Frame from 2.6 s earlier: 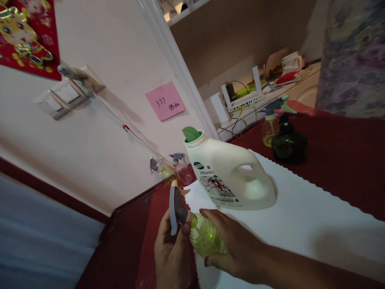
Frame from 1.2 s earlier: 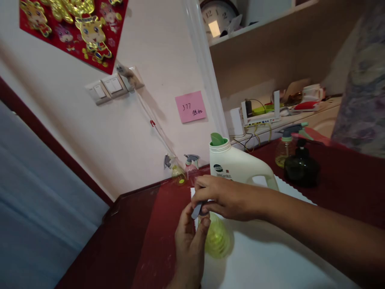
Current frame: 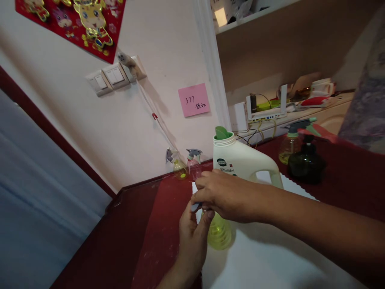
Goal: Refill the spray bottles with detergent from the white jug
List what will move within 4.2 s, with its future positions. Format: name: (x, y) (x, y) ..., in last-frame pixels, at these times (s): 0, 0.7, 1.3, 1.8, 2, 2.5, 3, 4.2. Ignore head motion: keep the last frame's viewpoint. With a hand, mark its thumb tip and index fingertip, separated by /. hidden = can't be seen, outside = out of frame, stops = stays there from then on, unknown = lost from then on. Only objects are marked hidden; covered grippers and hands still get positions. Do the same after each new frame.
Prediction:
left hand: (212, 208)/(210, 201) (209, 209)/(213, 207) (208, 206)/(208, 198) (216, 208)/(208, 198) (209, 207)/(212, 203) (213, 208)/(209, 199) (215, 208)/(207, 200) (191, 200)/(200, 192)
right hand: (203, 206)/(199, 210) (203, 205)/(198, 207) (202, 204)/(197, 205) (205, 205)/(199, 204) (204, 204)/(200, 204) (204, 206)/(198, 204) (204, 206)/(197, 203) (216, 241)/(211, 200)

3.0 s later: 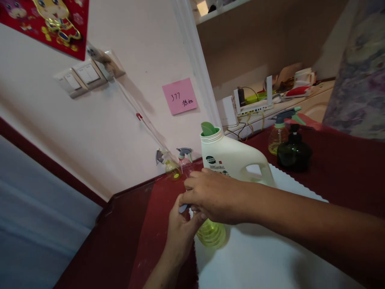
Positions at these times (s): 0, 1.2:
left hand: (205, 211)/(198, 202) (180, 205)/(190, 195)
right hand: (193, 210)/(187, 208) (209, 244)/(203, 201)

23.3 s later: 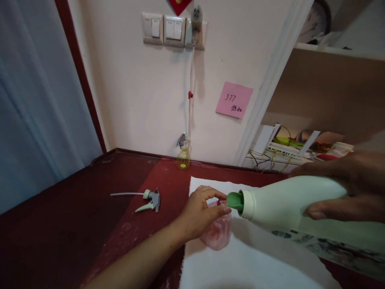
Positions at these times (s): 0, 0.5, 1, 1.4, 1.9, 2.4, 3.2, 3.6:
pink translucent bottle: (217, 230) (217, 230) (218, 228) (224, 224) (224, 223) (227, 222) (217, 220) (217, 222)
white detergent jug with green spout: hidden hidden (325, 224) (351, 230) (282, 185) (265, 184) (267, 188) (267, 188)
left hand: (231, 210)/(230, 201) (231, 210)/(230, 201) (228, 207)/(228, 200) (226, 202)/(224, 196) (225, 200)/(220, 193) (226, 201)/(223, 195) (209, 178)/(207, 186) (174, 164)/(164, 179)

